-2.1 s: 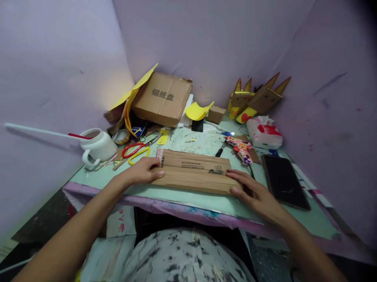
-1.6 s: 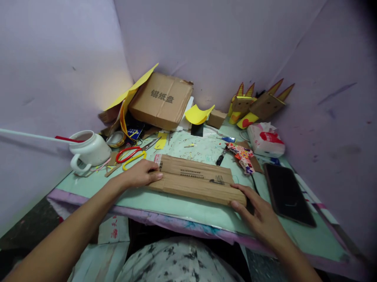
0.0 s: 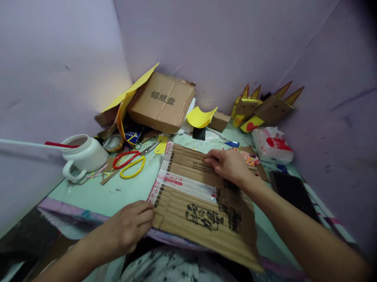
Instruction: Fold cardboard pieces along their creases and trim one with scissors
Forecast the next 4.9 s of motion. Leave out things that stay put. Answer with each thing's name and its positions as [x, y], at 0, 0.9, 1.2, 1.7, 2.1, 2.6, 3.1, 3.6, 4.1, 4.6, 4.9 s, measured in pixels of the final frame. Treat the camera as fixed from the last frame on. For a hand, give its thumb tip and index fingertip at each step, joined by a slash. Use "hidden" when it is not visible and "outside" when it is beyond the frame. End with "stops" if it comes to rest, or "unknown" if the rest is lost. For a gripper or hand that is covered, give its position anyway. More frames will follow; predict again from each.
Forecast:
printed brown cardboard sheet with tape: [201, 201] [200, 199] [198, 201] [214, 205] [200, 211] [201, 210] [200, 210] [197, 200] stops
left hand: [145, 224]/[156, 231] [136, 231]/[150, 220] [134, 229]/[145, 217] [176, 191]/[162, 170] [182, 193]/[179, 190] [183, 193]/[181, 191] [182, 193]/[180, 192] [178, 180]/[175, 182] [167, 258]/[189, 235] [156, 238]/[182, 219] [161, 237]/[183, 220]
right hand: [207, 159]/[208, 161] [203, 168]/[201, 155] [204, 165]/[208, 164] [239, 183]/[244, 181] [232, 196]/[231, 192] [232, 197]/[232, 195] [232, 195]/[231, 192] [226, 184]/[221, 181] [225, 258]/[207, 227] [226, 249]/[203, 221] [232, 246]/[206, 225]

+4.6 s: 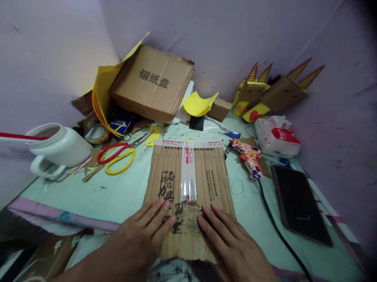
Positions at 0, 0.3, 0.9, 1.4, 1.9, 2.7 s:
printed brown cardboard sheet with tape: [188, 196] [189, 197] [190, 198] [195, 204] [192, 206] [197, 185]
left hand: [145, 241]/[174, 219] [149, 242]/[175, 222] [147, 235]/[171, 224] [142, 241]/[166, 231] [155, 239]/[174, 232] [175, 184]/[172, 188]
right hand: [221, 251]/[197, 221] [228, 249]/[200, 226] [235, 249]/[214, 223] [237, 238]/[217, 222] [221, 240]/[206, 228] [218, 199]/[216, 205]

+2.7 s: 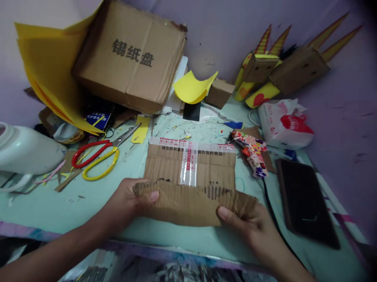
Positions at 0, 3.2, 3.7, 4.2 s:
printed brown cardboard sheet with tape: [191, 190] hidden [187, 222] [189, 221]

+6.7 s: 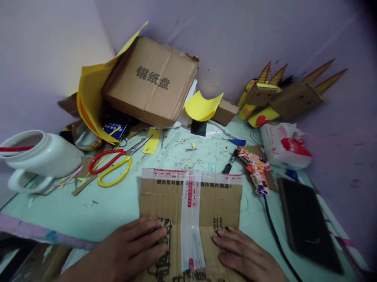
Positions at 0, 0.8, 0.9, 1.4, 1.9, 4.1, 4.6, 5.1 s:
printed brown cardboard sheet with tape: [190, 235] [191, 237] [190, 237] [188, 237] [189, 216] [180, 209] [186, 204] [185, 208]
left hand: [145, 276]/[169, 250] [162, 240]/[162, 235] [161, 243]/[165, 240] [153, 255]/[162, 255] [139, 229]/[135, 253] [159, 252]/[179, 230] [185, 261]/[202, 219] [181, 205]/[189, 186]
right hand: [231, 281]/[214, 255] [223, 252]/[213, 247] [223, 249]/[212, 243] outside/[236, 274] [238, 225]/[234, 245] [278, 220]/[266, 202] [192, 258]/[192, 222] [208, 280]/[190, 263]

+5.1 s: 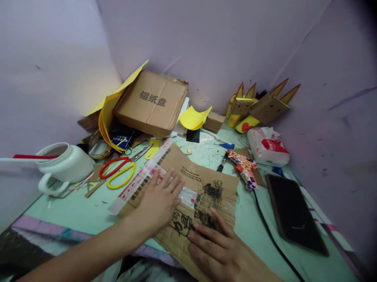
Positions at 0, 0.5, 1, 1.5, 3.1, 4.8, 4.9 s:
printed brown cardboard sheet with tape: [183, 201] [185, 201] [182, 202] [201, 200] [192, 196] [187, 213] [187, 215]
left hand: [179, 200]/[186, 184] [173, 200]/[176, 181] [161, 165]/[163, 156] unknown
right hand: [203, 257]/[188, 246] [217, 240]/[199, 220] [183, 231]/[177, 209] [249, 218]/[249, 202] [227, 201]/[220, 205] [223, 232]/[215, 232] [222, 224]/[220, 235]

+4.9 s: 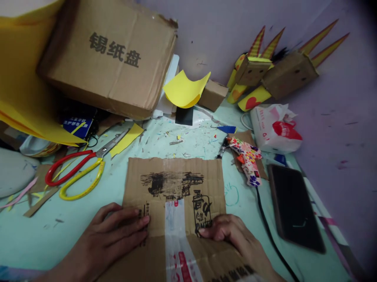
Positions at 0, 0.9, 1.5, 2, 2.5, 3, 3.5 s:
printed brown cardboard sheet with tape: [176, 223] [176, 193] [170, 192] [174, 194] [172, 221] [179, 197] [182, 196]
right hand: [219, 236]/[216, 247] [214, 189]/[214, 189] [217, 187]/[223, 177] [224, 189]/[241, 174] [250, 215]/[218, 196] [262, 192]/[228, 182] [213, 200]/[199, 172]

